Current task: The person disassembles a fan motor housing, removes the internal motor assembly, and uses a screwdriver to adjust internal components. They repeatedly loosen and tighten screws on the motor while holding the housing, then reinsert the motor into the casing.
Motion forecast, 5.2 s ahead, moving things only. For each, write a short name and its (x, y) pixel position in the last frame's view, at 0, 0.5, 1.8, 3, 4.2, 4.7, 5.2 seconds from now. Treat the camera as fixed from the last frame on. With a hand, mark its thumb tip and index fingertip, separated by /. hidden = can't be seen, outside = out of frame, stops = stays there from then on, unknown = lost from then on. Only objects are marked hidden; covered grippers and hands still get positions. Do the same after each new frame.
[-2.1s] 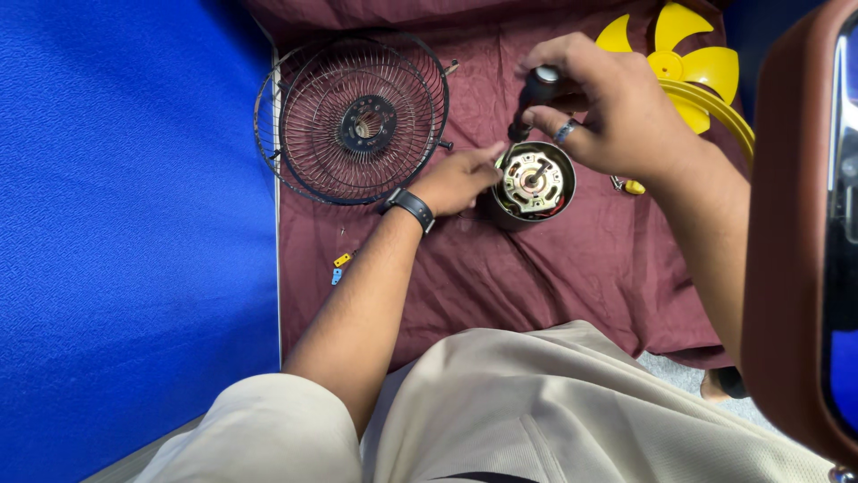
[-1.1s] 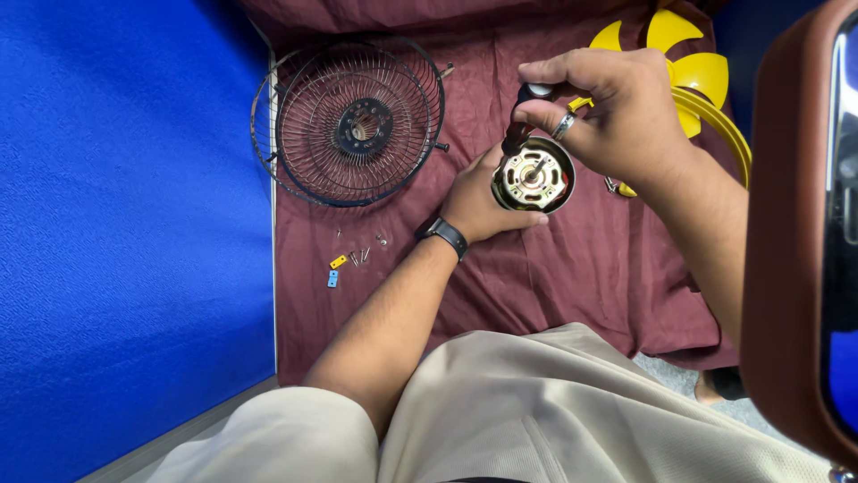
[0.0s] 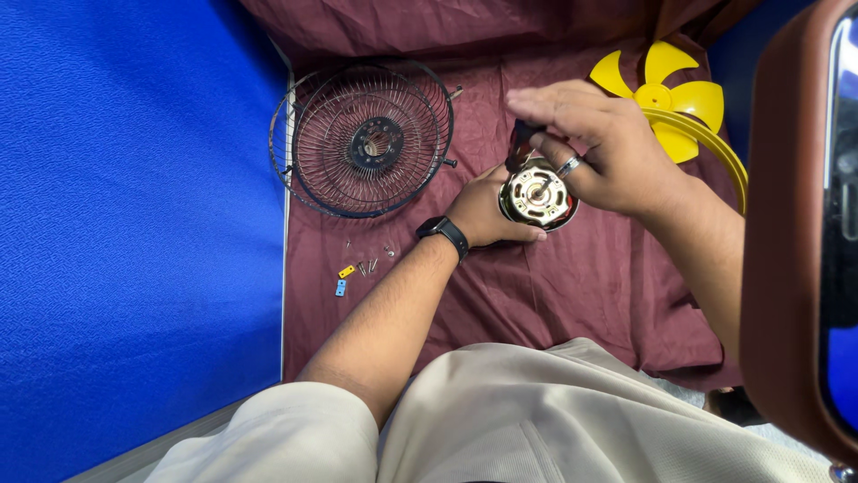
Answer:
red and black screwdriver: (520, 150) (529, 151) (531, 154) (529, 152) (546, 149) stops
left hand: (543, 239)/(539, 177) (542, 242)/(533, 154) (534, 176)/(531, 150) (536, 216)/(532, 155) (534, 202)/(523, 163) (539, 202)/(531, 160) (534, 205)/(531, 166)
right hand: (538, 146)/(516, 107) (557, 143)/(528, 99) (526, 127)/(563, 86) (552, 150)/(540, 112) (575, 135)/(548, 106) (556, 104)/(568, 68) (574, 135)/(549, 97)

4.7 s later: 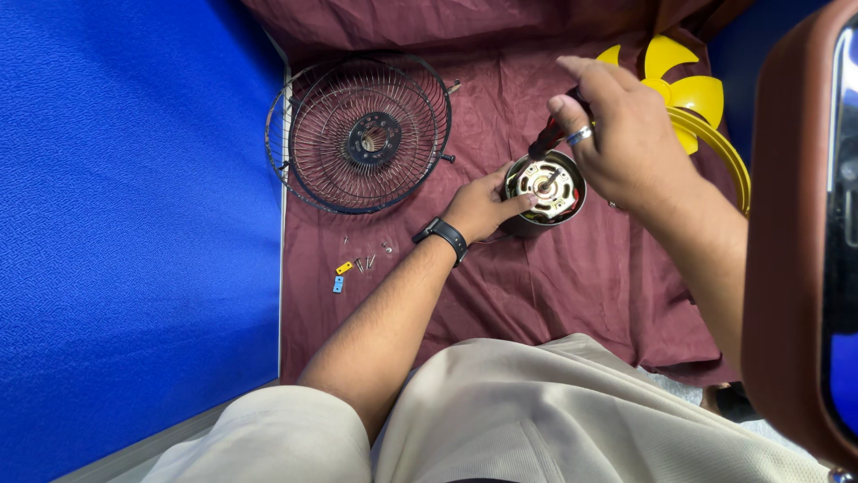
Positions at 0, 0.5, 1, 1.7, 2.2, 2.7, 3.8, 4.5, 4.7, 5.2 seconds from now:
left hand: (536, 199)/(528, 157) (531, 202)/(527, 163) (530, 203)/(526, 167) (529, 204)/(525, 171) stops
right hand: (552, 99)/(564, 63) (571, 131)/(545, 93) (559, 116)/(570, 75) (548, 115)/(557, 88) (591, 141)/(542, 118) (552, 111)/(565, 90) (551, 107)/(590, 100) (559, 114)/(589, 110) (575, 145)/(547, 139) (549, 140)/(555, 116)

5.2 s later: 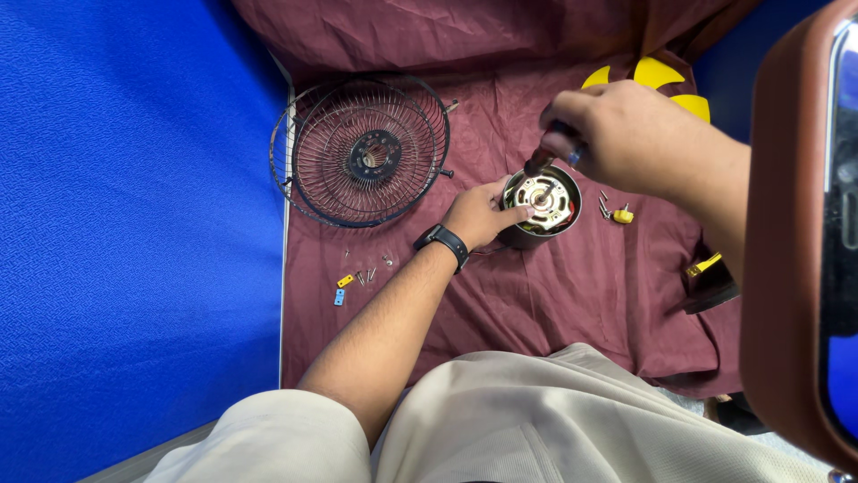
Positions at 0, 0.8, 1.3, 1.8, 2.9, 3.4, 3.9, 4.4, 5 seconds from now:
left hand: (532, 213)/(530, 182) (532, 211)/(511, 169) (513, 176)/(543, 135) (542, 179)/(536, 149) (549, 177)/(555, 146) (546, 177)/(547, 122) (487, 164)/(495, 145) (498, 175)/(509, 161) (496, 183)/(506, 167)
right hand: (548, 149)/(553, 126) (568, 173)/(544, 151) (582, 159)/(551, 145) (554, 136)/(568, 118) (569, 156)/(555, 140) (566, 161)/(555, 132) (585, 159)/(571, 160) (591, 159)/(568, 164) (587, 163)/(556, 159)

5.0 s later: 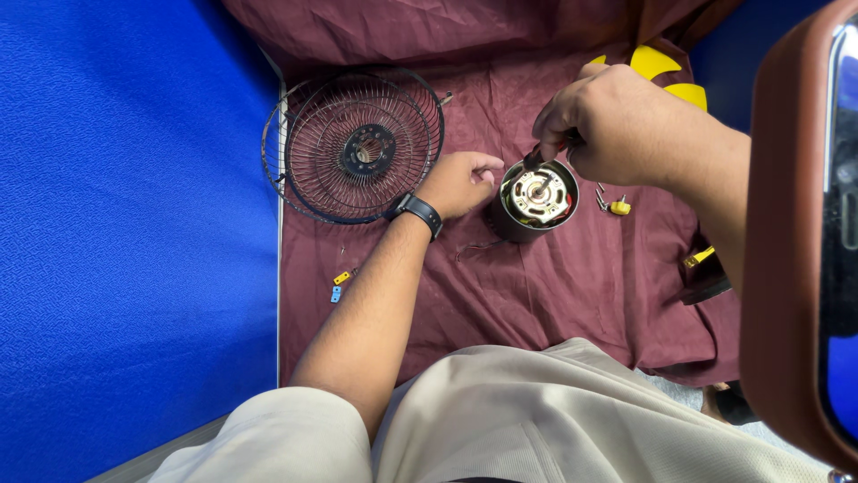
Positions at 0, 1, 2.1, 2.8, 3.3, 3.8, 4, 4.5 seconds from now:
red and black screwdriver: (538, 156) (531, 150) (545, 139) (589, 97) (651, 113) (635, 136) (630, 141) (620, 146)
left hand: (490, 179)/(500, 162) (552, 169)/(559, 144) (556, 161)/(551, 134) (506, 187)/(505, 182) (491, 183)/(488, 196) (507, 186)/(503, 198) stops
right hand: (580, 157)/(549, 154) (561, 166)/(537, 165) (542, 155)/(540, 125) (652, 84)/(641, 66) (696, 84)/(705, 63) (673, 106)/(687, 81) (661, 112)/(675, 85) (646, 122)/(654, 90)

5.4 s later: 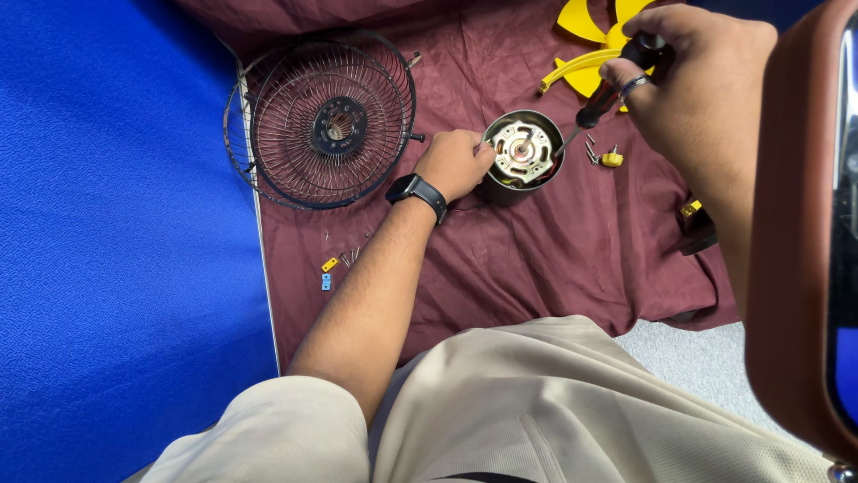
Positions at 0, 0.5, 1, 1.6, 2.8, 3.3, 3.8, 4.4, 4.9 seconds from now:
red and black screwdriver: (595, 107) (582, 122) (594, 112) (584, 119) (585, 126) (588, 122) (583, 125) (574, 136) (573, 125)
right hand: (617, 70)/(638, 31) (597, 111)/(588, 69) (622, 100)/(607, 62) (602, 102)/(597, 58) (601, 123)/(596, 88) (607, 103)/(613, 64) (606, 108)/(596, 75) (601, 138)/(571, 128) (589, 108)/(573, 82)

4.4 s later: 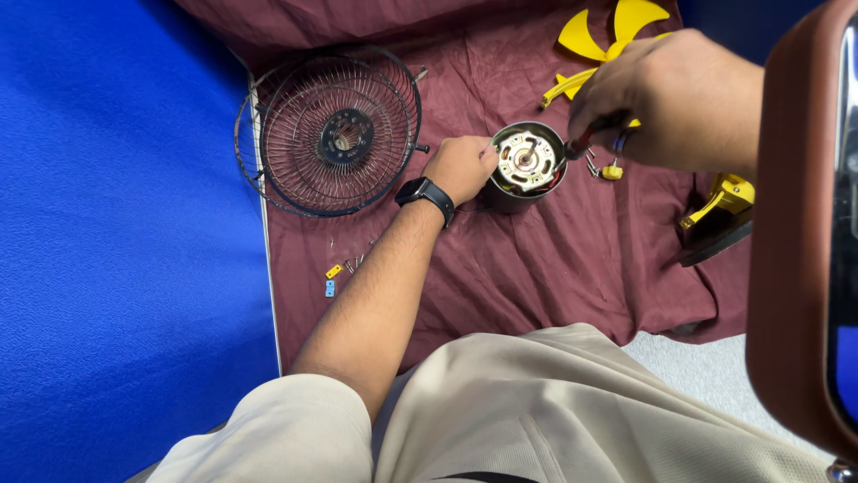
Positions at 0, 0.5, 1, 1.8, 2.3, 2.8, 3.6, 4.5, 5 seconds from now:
red and black screwdriver: (579, 144) (579, 133) (588, 133) (578, 145) (584, 130) (568, 126) (569, 133) (584, 131) (581, 135)
left hand: (492, 148)/(490, 155) (491, 145)/(492, 153) (491, 142)/(492, 152) (489, 136)/(490, 145) (531, 156)/(526, 102) (560, 165)/(551, 103) (562, 159)/(557, 151) (571, 163)/(559, 154) (570, 165)/(560, 157)
right hand: (605, 147)/(577, 136) (594, 117)/(579, 92) (602, 99)/(616, 69) (607, 144)/(575, 120) (585, 99)/(608, 55) (582, 93)/(602, 78) (592, 118)/(575, 78) (585, 102)/(611, 75) (598, 120)/(605, 61)

